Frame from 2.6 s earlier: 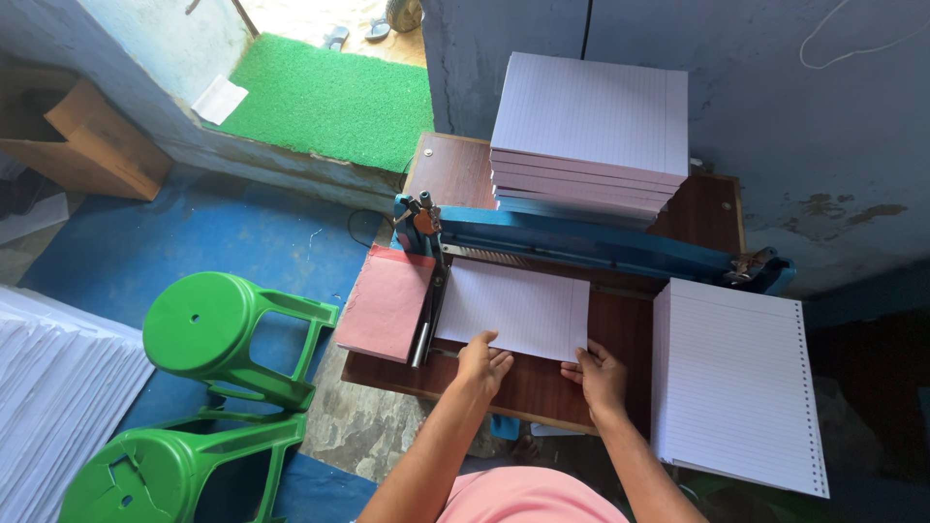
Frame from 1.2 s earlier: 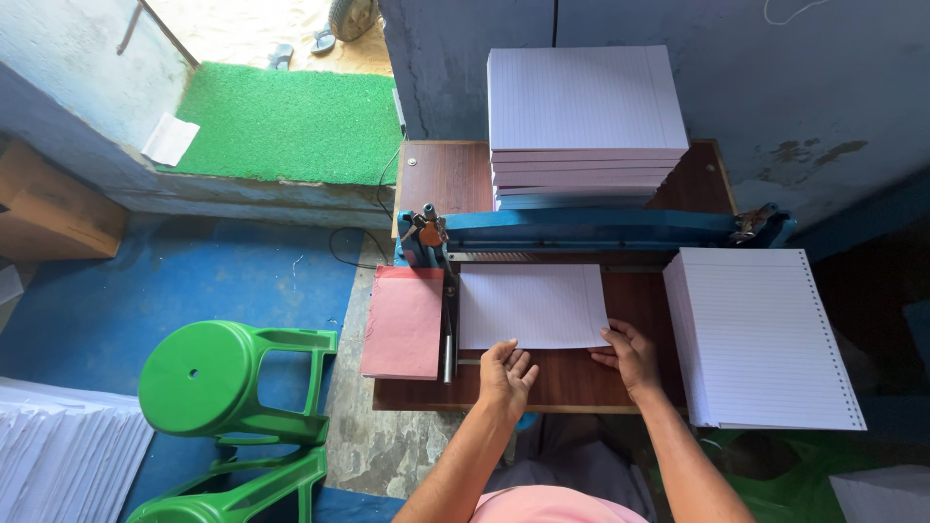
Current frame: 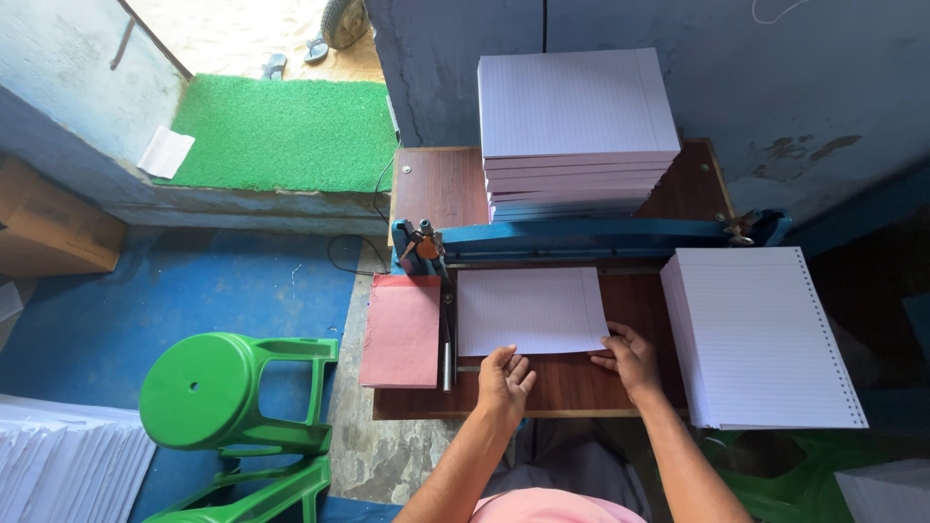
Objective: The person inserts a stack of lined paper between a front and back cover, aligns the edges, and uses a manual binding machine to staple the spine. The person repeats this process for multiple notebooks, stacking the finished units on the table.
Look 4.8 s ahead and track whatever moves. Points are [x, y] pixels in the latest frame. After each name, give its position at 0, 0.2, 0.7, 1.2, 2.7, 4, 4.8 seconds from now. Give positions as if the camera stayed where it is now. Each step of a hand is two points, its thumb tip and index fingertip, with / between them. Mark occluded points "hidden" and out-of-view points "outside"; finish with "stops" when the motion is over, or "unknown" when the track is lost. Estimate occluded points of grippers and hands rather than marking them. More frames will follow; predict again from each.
sheaf of lined paper: [530, 311] [530, 312] [541, 315] [567, 308] [830, 336] [833, 324] [824, 322]
left hand: [510, 349]/[509, 350] [512, 352]/[512, 353] [548, 375]/[553, 343] [549, 346]/[563, 323] [735, 328]/[719, 320] [756, 320]/[720, 315] [743, 316]/[726, 313]
right hand: [603, 331]/[600, 320] [599, 332]/[601, 321] [606, 351]/[608, 342] [644, 336]/[629, 341] [826, 344]/[845, 317] [845, 309]/[842, 317] [831, 296]/[846, 300]

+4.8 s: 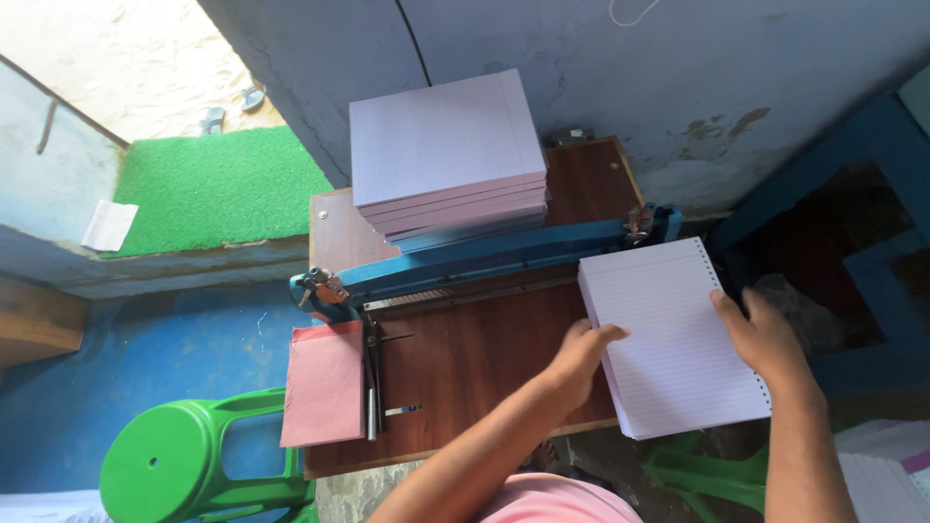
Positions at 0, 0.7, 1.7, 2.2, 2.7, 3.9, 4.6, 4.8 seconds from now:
sheaf of lined paper: [673, 336] [636, 355] stops
sheaf of lined paper: [445, 137] [445, 137] [441, 134] [441, 134] [441, 130] [448, 174] [454, 293] [459, 329]
left hand: [623, 329]/[619, 324] [421, 200]/[423, 190] [408, 197]/[410, 185] [418, 191]/[420, 181] [415, 170]/[431, 177] [413, 228]/[422, 235] [417, 365]/[424, 366] [427, 397]/[433, 404]
right hand: [712, 293]/[737, 291] [494, 192]/[491, 169] [495, 177]/[495, 172] [495, 172]/[495, 171] [494, 169]/[493, 165] [537, 201]/[528, 201] [529, 338]/[519, 336] [534, 365]/[525, 363]

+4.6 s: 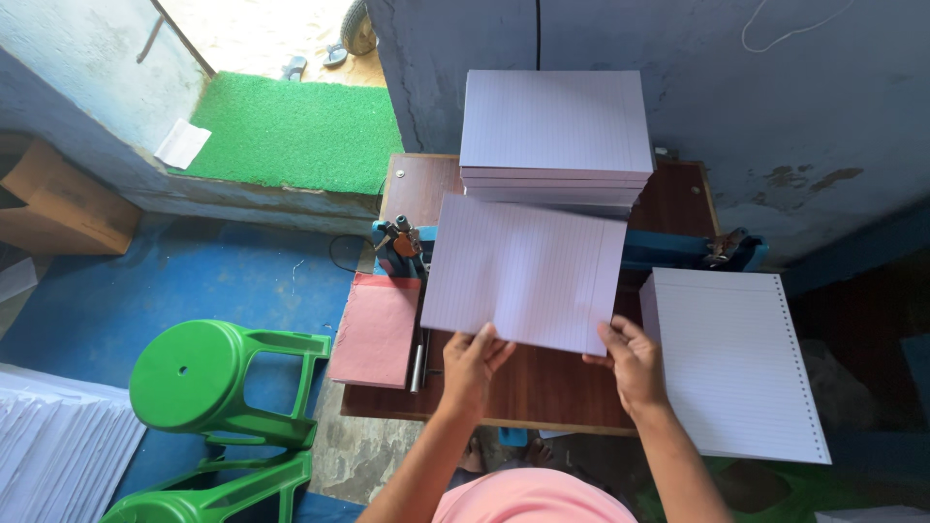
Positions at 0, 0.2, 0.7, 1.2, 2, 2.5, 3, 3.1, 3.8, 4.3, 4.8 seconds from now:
sheaf of lined paper: [525, 272] [518, 309] [513, 343] [513, 322] [502, 319] stops
left hand: [489, 326]/[494, 329] [487, 360]/[491, 368] [491, 382]/[496, 391] [492, 353]/[499, 360] [482, 351]/[480, 356] [471, 354]/[474, 357] stops
right hand: [603, 326]/[591, 323] [597, 355]/[586, 352] [585, 373]/[578, 374] [582, 343]/[582, 340] [570, 337]/[570, 335] [563, 345]/[572, 334] [565, 338]/[577, 325] [564, 336]/[572, 323] [553, 337]/[567, 324] [556, 340]/[568, 321] [560, 341]/[572, 322]

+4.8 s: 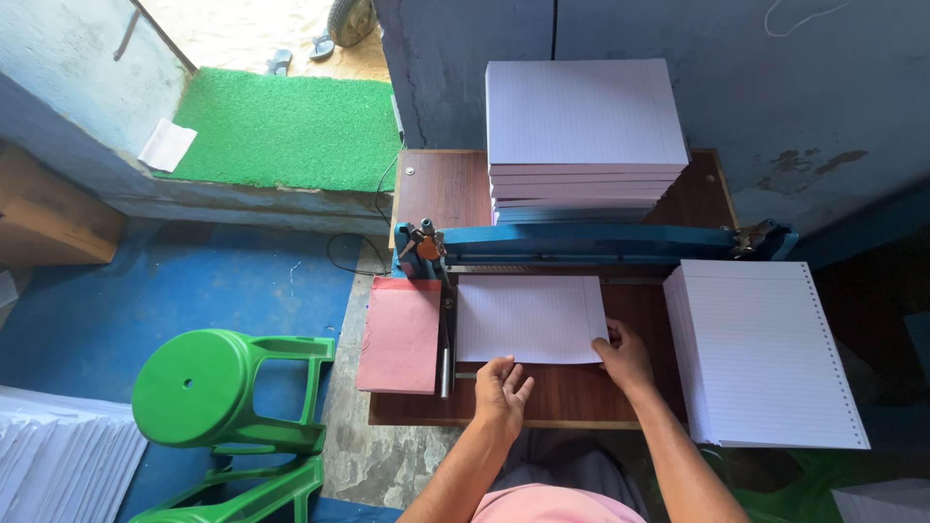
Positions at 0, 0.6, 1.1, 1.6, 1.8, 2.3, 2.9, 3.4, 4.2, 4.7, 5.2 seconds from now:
sheaf of lined paper: [530, 318] [531, 317] [534, 320] [533, 322] [536, 316] [587, 278] [680, 329] [740, 359] stops
left hand: [508, 359]/[502, 359] [505, 363]/[502, 361] [533, 389]/[525, 373] [535, 367]/[552, 341] [546, 348]/[558, 333] [568, 284]/[573, 274] [661, 313]/[657, 307] [729, 337]/[713, 332] [748, 355]/[716, 343] [778, 351]/[727, 345] [777, 355]/[737, 344]
right hand: [593, 339]/[602, 318] [598, 333]/[609, 315] [601, 342]/[599, 333] [616, 356]/[614, 347] [635, 336]/[626, 334] [657, 308]/[657, 288] [779, 328]/[774, 313] [837, 348]/[842, 333] [838, 348]/[846, 334] [857, 312]/[818, 325] [844, 316]/[830, 323]

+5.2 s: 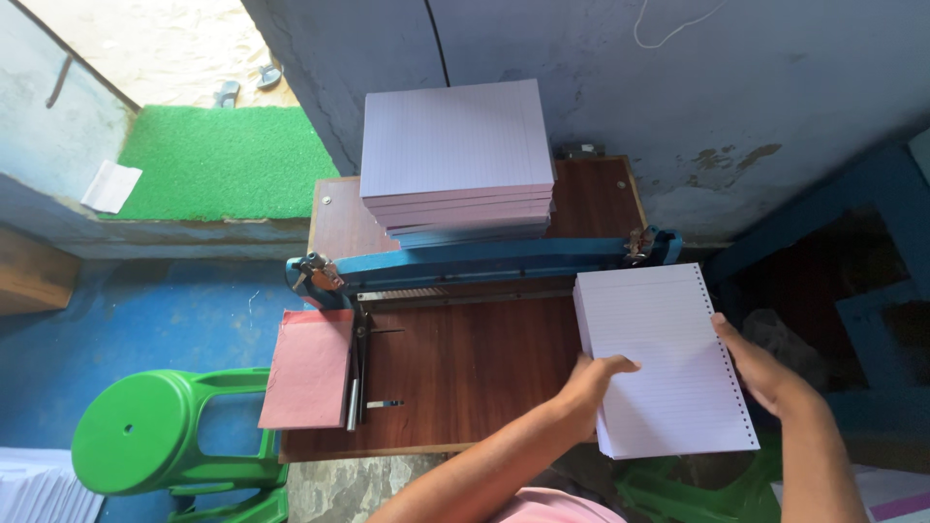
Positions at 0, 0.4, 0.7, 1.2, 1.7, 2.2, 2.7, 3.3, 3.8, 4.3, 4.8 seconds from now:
sheaf of lined paper: [666, 360] [632, 367] stops
sheaf of lined paper with printed purple cover: [456, 138] [456, 138] [456, 138] [456, 138] [451, 138] [456, 136] [464, 126] [458, 131] [461, 267] [458, 332] [462, 327]
left hand: [633, 370]/[614, 357] [525, 317]/[524, 306] [440, 265]/[440, 252] [350, 221]/[338, 192] [346, 217]/[355, 181] [357, 169]/[348, 155] [361, 126]/[358, 113] [305, 118]/[292, 107] [338, 269]/[336, 252] [367, 342]/[372, 329] [368, 335]/[377, 329]
right hand: [711, 322]/[716, 326] [687, 249]/[693, 247] [589, 199]/[585, 192] [542, 184]/[541, 177] [539, 177]/[543, 180] [540, 179]/[544, 180] [517, 181]/[534, 149] [524, 136]/[540, 125] [536, 269]/[542, 256] [523, 334]/[521, 316] [527, 324]/[519, 317]

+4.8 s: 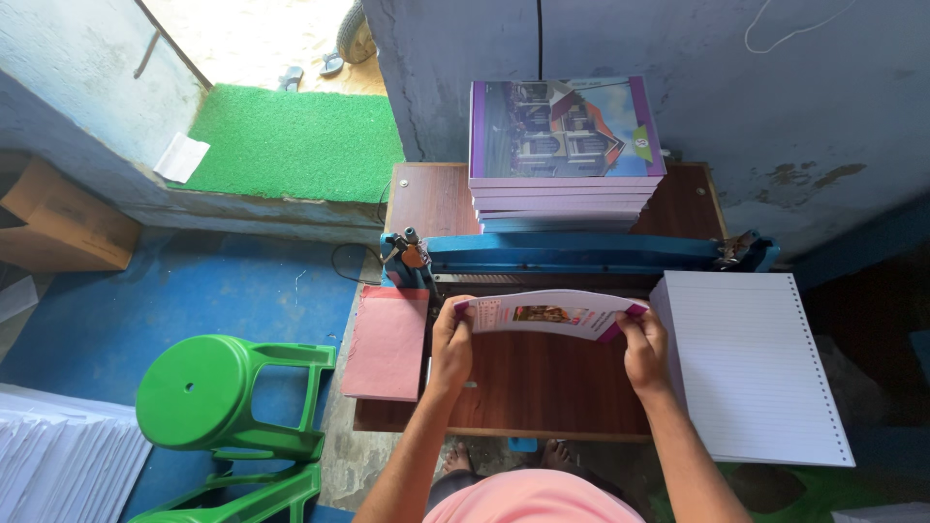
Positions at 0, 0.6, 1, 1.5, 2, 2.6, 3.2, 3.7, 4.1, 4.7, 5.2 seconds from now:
sheaf of lined paper with printed purple cover: [549, 314] [549, 314] [548, 316] [547, 313] [536, 340] [528, 327] [515, 328] stops
left hand: [468, 310]/[478, 305] [465, 309]/[474, 305] [461, 315]/[470, 308] [460, 329]/[471, 313] [457, 373]/[477, 359] [457, 372]/[468, 327] [497, 379]/[496, 381] [485, 360]/[483, 365] [486, 364]/[484, 363] [473, 376]/[479, 369] [468, 377]/[478, 371]
right hand: [624, 315]/[615, 308] [634, 312]/[625, 305] [637, 319]/[630, 308] [640, 324]/[630, 321] [617, 368]/[619, 357] [602, 353]/[601, 343] [592, 355]/[587, 344] [592, 356]/[588, 344] [587, 355]/[588, 343] [573, 363]/[586, 342] [570, 358]/[585, 341]

